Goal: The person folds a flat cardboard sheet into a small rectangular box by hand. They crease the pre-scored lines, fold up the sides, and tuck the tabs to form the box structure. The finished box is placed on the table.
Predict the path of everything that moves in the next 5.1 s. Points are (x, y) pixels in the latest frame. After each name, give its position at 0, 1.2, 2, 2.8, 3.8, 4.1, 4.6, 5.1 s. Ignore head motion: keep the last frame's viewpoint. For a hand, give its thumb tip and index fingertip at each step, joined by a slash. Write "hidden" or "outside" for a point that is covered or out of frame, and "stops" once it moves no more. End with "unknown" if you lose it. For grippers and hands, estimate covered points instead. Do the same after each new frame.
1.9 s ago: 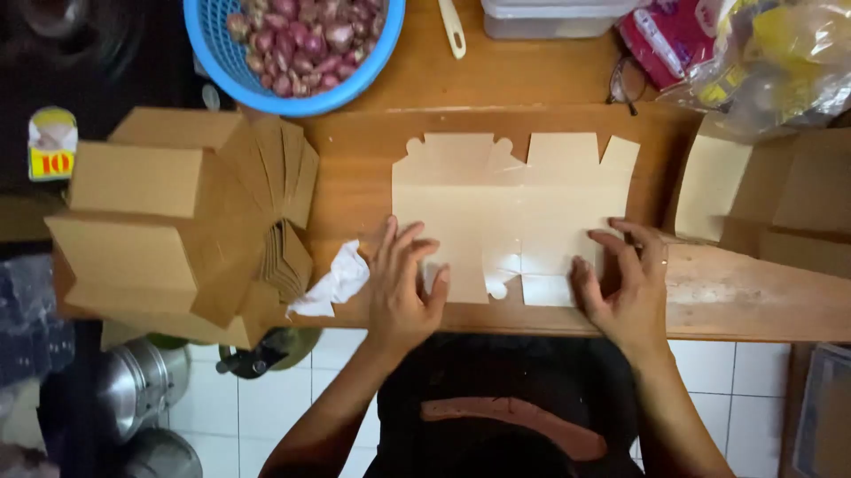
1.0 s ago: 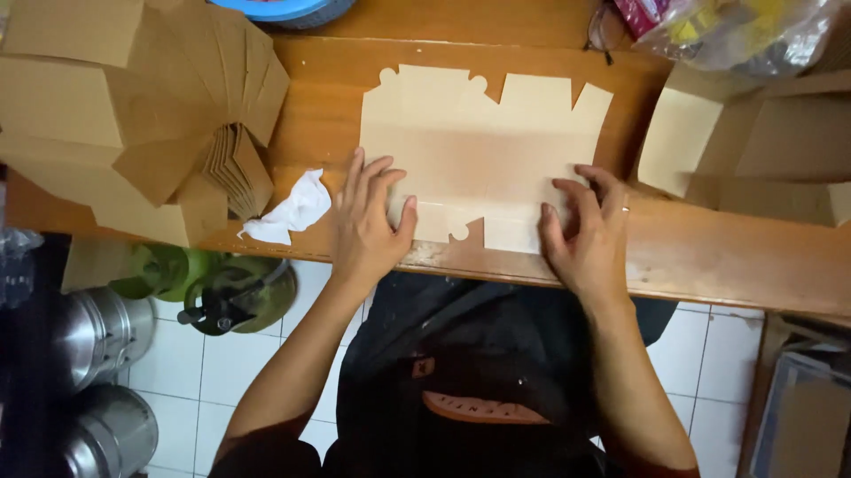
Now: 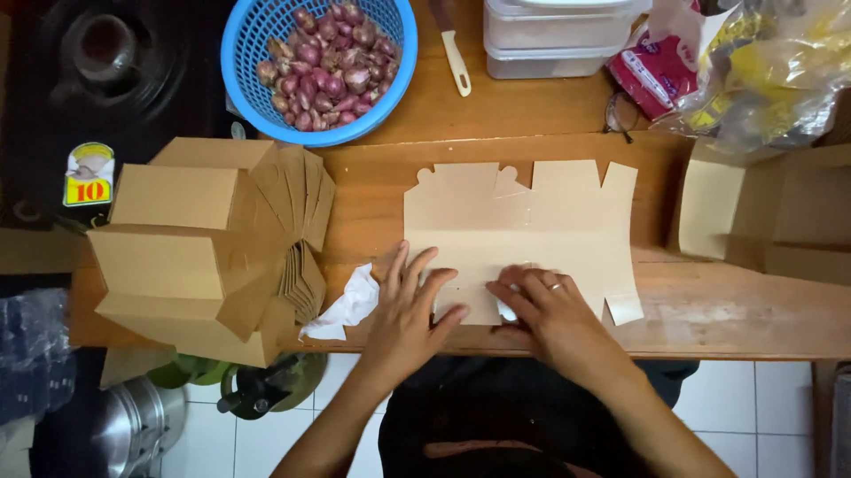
left hand: (466, 309)/(455, 275) (465, 289)/(471, 277) (488, 274)/(466, 269) (486, 278)/(465, 267) (475, 264)/(452, 208) (473, 259)/(409, 197) stops
right hand: (494, 329)/(492, 292) (477, 280)/(483, 227) (480, 211)/(481, 158) (470, 208)/(475, 197) (480, 231)/(488, 210) (454, 210)/(456, 184) (428, 204)/(429, 172) (428, 201)/(426, 170)

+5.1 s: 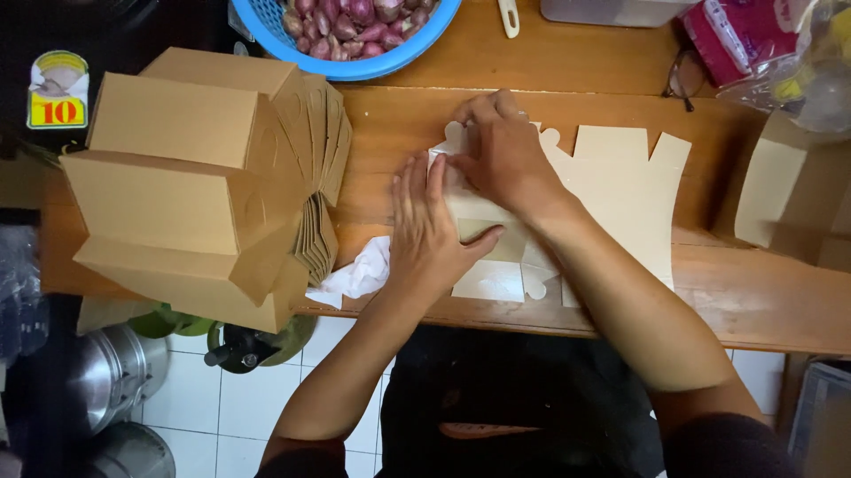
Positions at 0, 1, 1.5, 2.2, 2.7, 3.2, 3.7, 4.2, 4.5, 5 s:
left hand: (499, 229)/(438, 154) (499, 232)/(438, 154) (495, 229)/(443, 152) (499, 230)/(447, 161) (477, 234)/(438, 156) (479, 225)/(439, 158) (487, 228)/(431, 169) (477, 227)/(431, 162) (464, 280)/(476, 228) (475, 304)/(460, 253)
right hand: (457, 161)/(458, 125) (462, 153)/(463, 149) (458, 147)/(458, 143) (462, 157)/(465, 159) (469, 185)/(462, 182) (461, 186)/(457, 172) (473, 186)/(458, 171) (458, 197)/(452, 157) (469, 268)/(476, 191) (467, 256)/(468, 189)

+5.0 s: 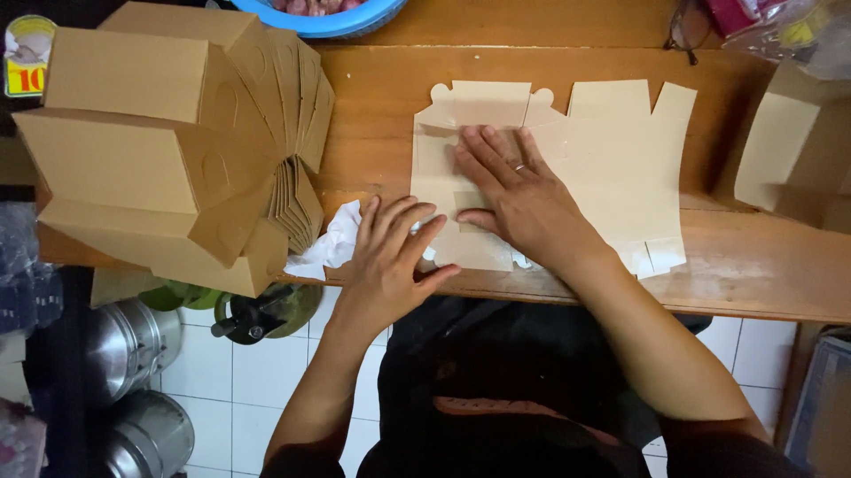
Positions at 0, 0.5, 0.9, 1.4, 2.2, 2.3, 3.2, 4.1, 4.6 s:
left hand: (461, 270)/(445, 217) (448, 261)/(452, 247) (461, 271)/(452, 232) (437, 242)/(446, 238) (427, 227)/(405, 223) (425, 229)/(408, 213) (486, 210)/(497, 207) (499, 231)/(515, 224) (524, 228)/(490, 223)
right hand: (453, 221)/(454, 152) (455, 219)/(453, 158) (453, 220)/(451, 160) (462, 226)/(446, 161) (462, 231)/(460, 143) (469, 229)/(465, 141) (527, 240)/(530, 228) (547, 234)/(586, 188) (551, 177)/(563, 133)

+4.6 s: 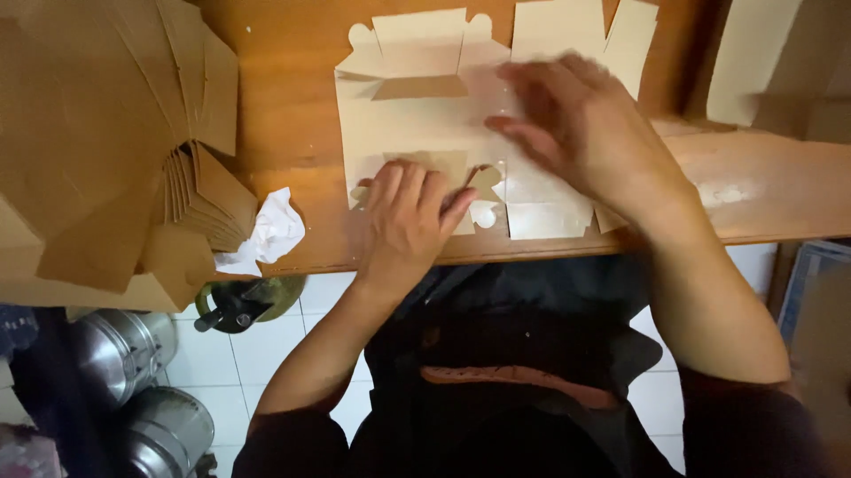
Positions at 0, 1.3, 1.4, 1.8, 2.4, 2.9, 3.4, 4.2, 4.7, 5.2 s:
die-cut brown cardboard box sheet: (495, 127) (481, 145) (480, 147) (480, 150) (480, 156) (480, 158) (479, 159) (476, 157) (475, 167) (489, 166)
left hand: (476, 190)/(438, 190) (425, 181)/(416, 174) (423, 178)/(414, 174) (420, 179)/(413, 171) (423, 225)/(425, 178) (459, 230)/(427, 176) (461, 223)/(425, 175) (460, 218)/(425, 178) (467, 199)/(423, 184) (467, 195)/(430, 175)
right hand: (495, 129)/(503, 73) (452, 85)/(480, 51) (458, 90)/(479, 56) (467, 102)/(488, 73) (471, 110)/(474, 79) (474, 113)/(476, 91) (474, 113)/(472, 96) (475, 90)/(470, 96) (454, 151)/(469, 119) (545, 122)/(535, 93)

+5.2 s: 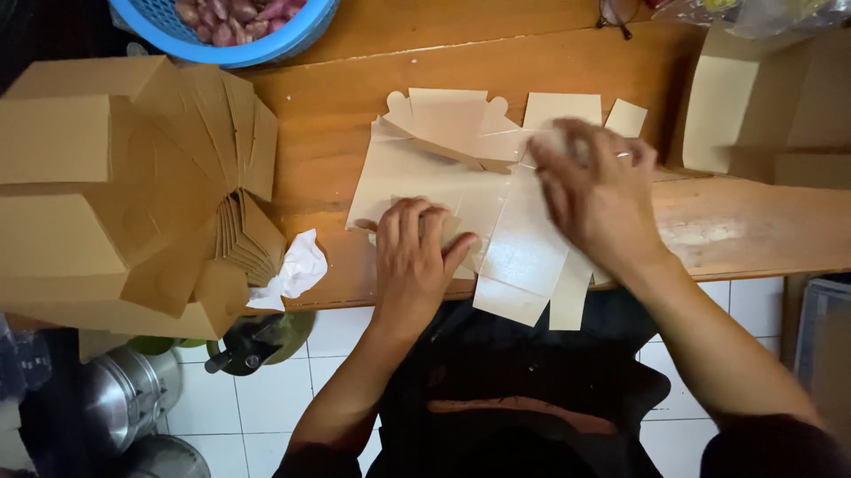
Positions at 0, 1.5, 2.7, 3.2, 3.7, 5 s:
die-cut brown cardboard box sheet: (496, 208) (495, 193) (500, 196) (498, 190) (495, 186) (474, 158)
left hand: (477, 233)/(444, 216) (490, 236)/(450, 204) (532, 222)/(528, 176) (515, 286)/(508, 246) (514, 253)/(505, 246) (477, 232)/(477, 209)
right hand: (544, 170)/(534, 146) (541, 156)/(534, 153) (550, 185)/(577, 143) (528, 300)/(526, 248) (535, 252)/(541, 253) (551, 282)/(551, 223)

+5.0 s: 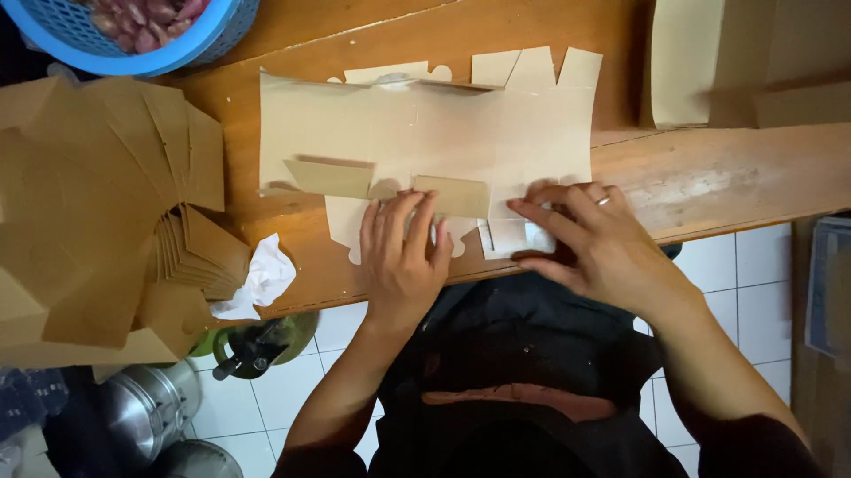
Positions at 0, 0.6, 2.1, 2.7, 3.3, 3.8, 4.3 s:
die-cut brown cardboard box sheet: (423, 143) (419, 139) (419, 164) (414, 162) (418, 166) (435, 150) (443, 91)
left hand: (437, 221)/(434, 197) (446, 223)/(441, 204) (490, 233)/(481, 215) (495, 235)/(482, 215) (511, 251)/(493, 212) (505, 267)/(508, 244) (429, 246)/(442, 232)
right hand: (518, 265)/(510, 203) (498, 214)/(496, 205) (524, 134)/(555, 81) (499, 160)/(526, 137) (508, 150)/(529, 129) (534, 126)/(545, 124) (542, 177)/(534, 143)

